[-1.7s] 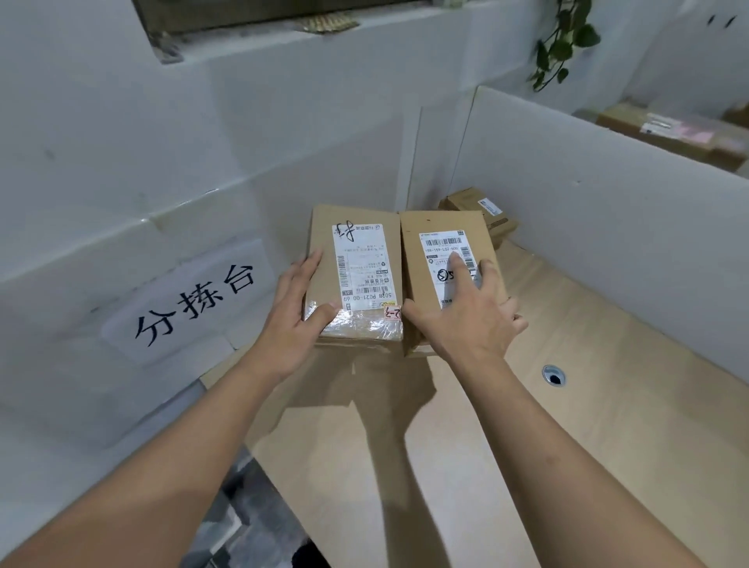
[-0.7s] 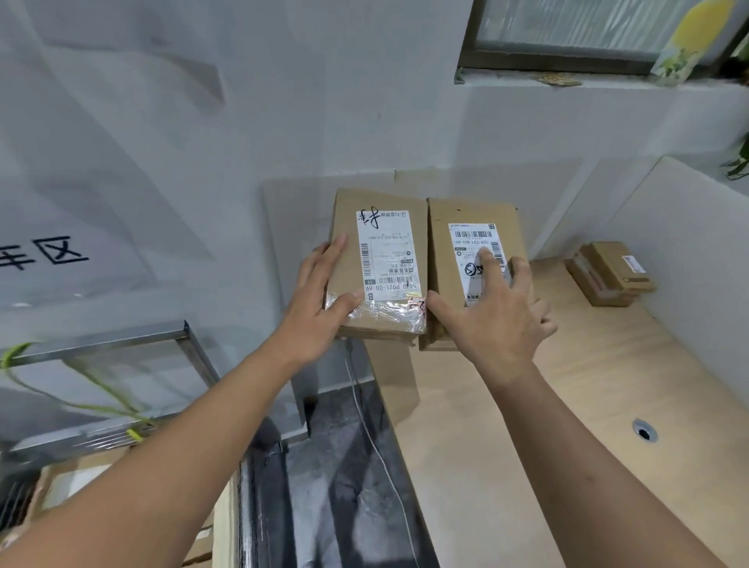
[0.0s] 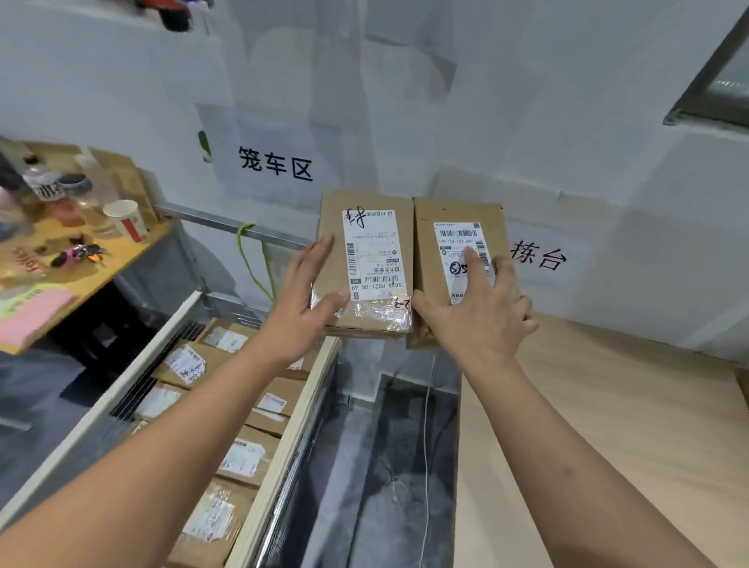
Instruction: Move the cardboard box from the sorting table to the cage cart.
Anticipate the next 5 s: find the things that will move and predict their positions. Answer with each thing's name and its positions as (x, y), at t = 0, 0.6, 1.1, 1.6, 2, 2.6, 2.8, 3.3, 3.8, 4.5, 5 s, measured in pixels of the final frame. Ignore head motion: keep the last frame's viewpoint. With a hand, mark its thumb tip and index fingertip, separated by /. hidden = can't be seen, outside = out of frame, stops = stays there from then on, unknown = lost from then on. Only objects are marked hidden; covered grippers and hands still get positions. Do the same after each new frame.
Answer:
taped cardboard box with large label and red-marked sticker: (365, 263) (182, 295) (149, 313) (149, 357) (156, 386) (166, 405) (173, 410) (171, 417) (146, 441) outside outside
deep cardboard box with circled handwriting on label: (461, 269) (321, 276) (253, 297) (254, 365) (264, 390) (268, 395) (269, 394) (266, 394) (274, 388) stops
left hand: (343, 289)/(328, 234) (165, 328)/(141, 278) (146, 343)/(107, 315) (154, 384)/(115, 365) (159, 411)/(124, 397) (169, 430)/(135, 419) (176, 434)/(143, 422) (176, 441)/(142, 432) (156, 464)/(111, 460) outside outside
right hand: (415, 293)/(471, 249) (249, 311)/(302, 256) (213, 322)/(239, 276) (236, 385)/(237, 348) (248, 410)/(244, 373) (256, 426)/(245, 379) (258, 426)/(248, 379) (238, 406)/(241, 380) (168, 421)/(164, 408) outside outside

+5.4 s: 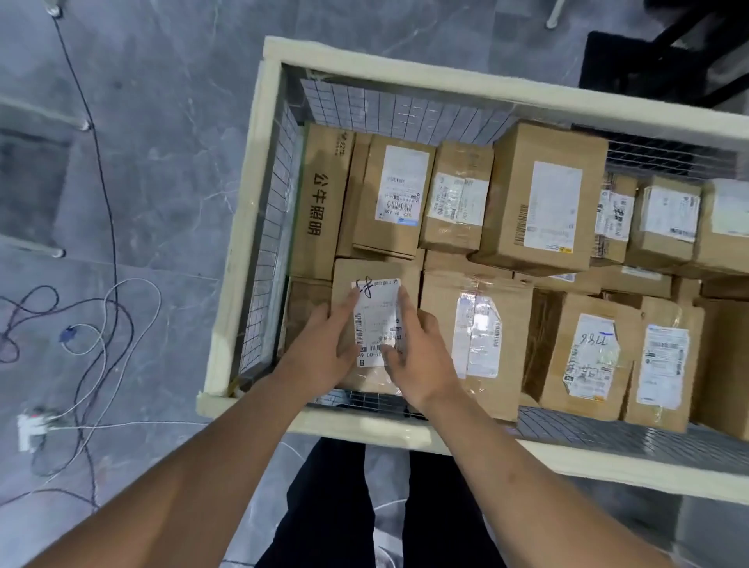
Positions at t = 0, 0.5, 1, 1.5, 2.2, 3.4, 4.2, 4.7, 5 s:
taped cardboard box with large label and red-marked sticker: (374, 326) (378, 324) (389, 333) (389, 333) (389, 333) hidden hidden hidden hidden
left hand: (359, 347)/(353, 284) (365, 354)/(368, 287) (415, 329)/(417, 277) (651, 324)/(685, 242) unknown
right hand: (384, 346)/(404, 283) (393, 351)/(407, 294) (446, 325)/(458, 281) (690, 390)/(743, 318) unknown

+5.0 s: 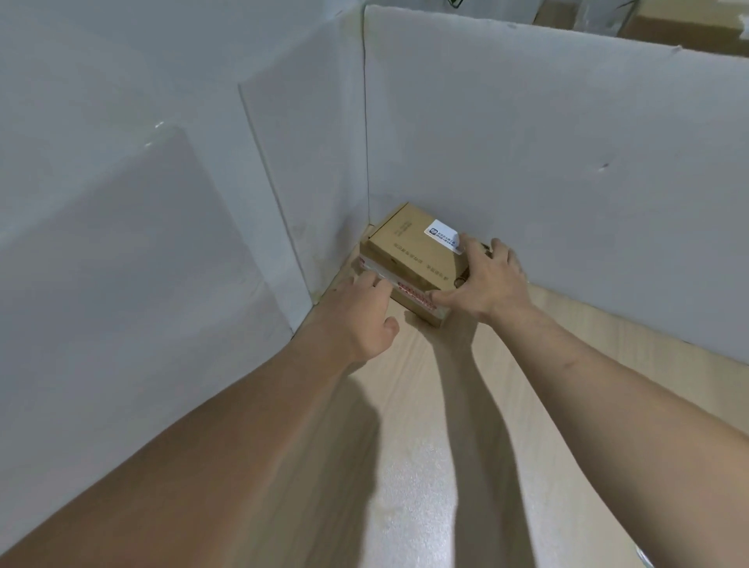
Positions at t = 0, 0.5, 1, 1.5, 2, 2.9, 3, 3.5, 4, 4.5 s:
flat cardboard box with small white sticker: (426, 247) (496, 255) (531, 285) (544, 356) (563, 422) hidden hidden hidden hidden hidden
cardboard box with orange-logo shipping label: (407, 289) (412, 254) (418, 323) (407, 378) (380, 399) hidden hidden hidden hidden hidden
left hand: (393, 317)/(388, 289) (464, 300)/(456, 256) (410, 329)/(415, 315) (439, 436)/(440, 327) (441, 470)/(394, 347) unknown
right hand: (428, 297)/(461, 240) (486, 292)/(538, 254) (512, 317)/(574, 291) (508, 378)/(553, 335) (507, 467)/(554, 383) unknown

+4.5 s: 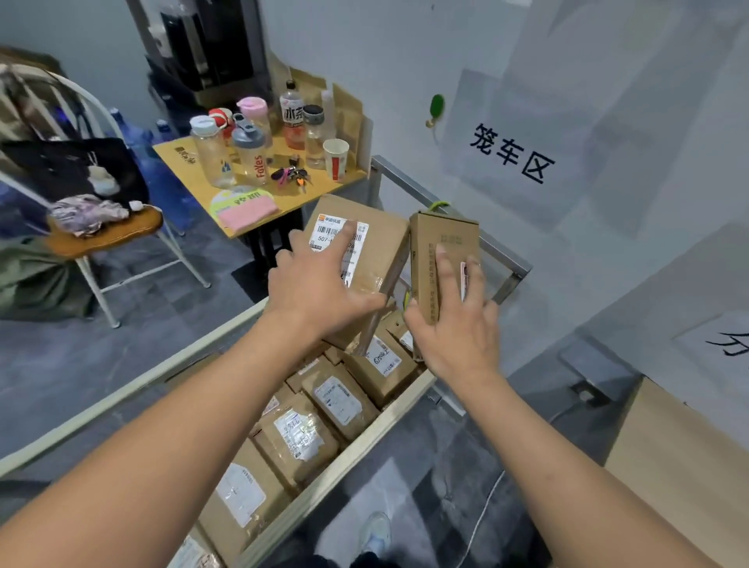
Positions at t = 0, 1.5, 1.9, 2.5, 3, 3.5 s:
flat cardboard box with small white sticker: (445, 276) (320, 386) (336, 399) stops
cardboard box with orange-logo shipping label: (351, 269) (223, 439) (232, 436) (183, 454) (98, 474) (98, 469)
left hand: (388, 294)/(351, 219) (256, 432)/(207, 412) (268, 433)/(216, 409) (224, 440)/(163, 425) (140, 451)/(77, 449) (132, 445)/(82, 444)
right hand: (413, 298)/(449, 245) (309, 413)/(315, 375) (331, 429)/(323, 389) (243, 433)/(235, 415) (183, 470)/(172, 450) (169, 464)/(162, 443)

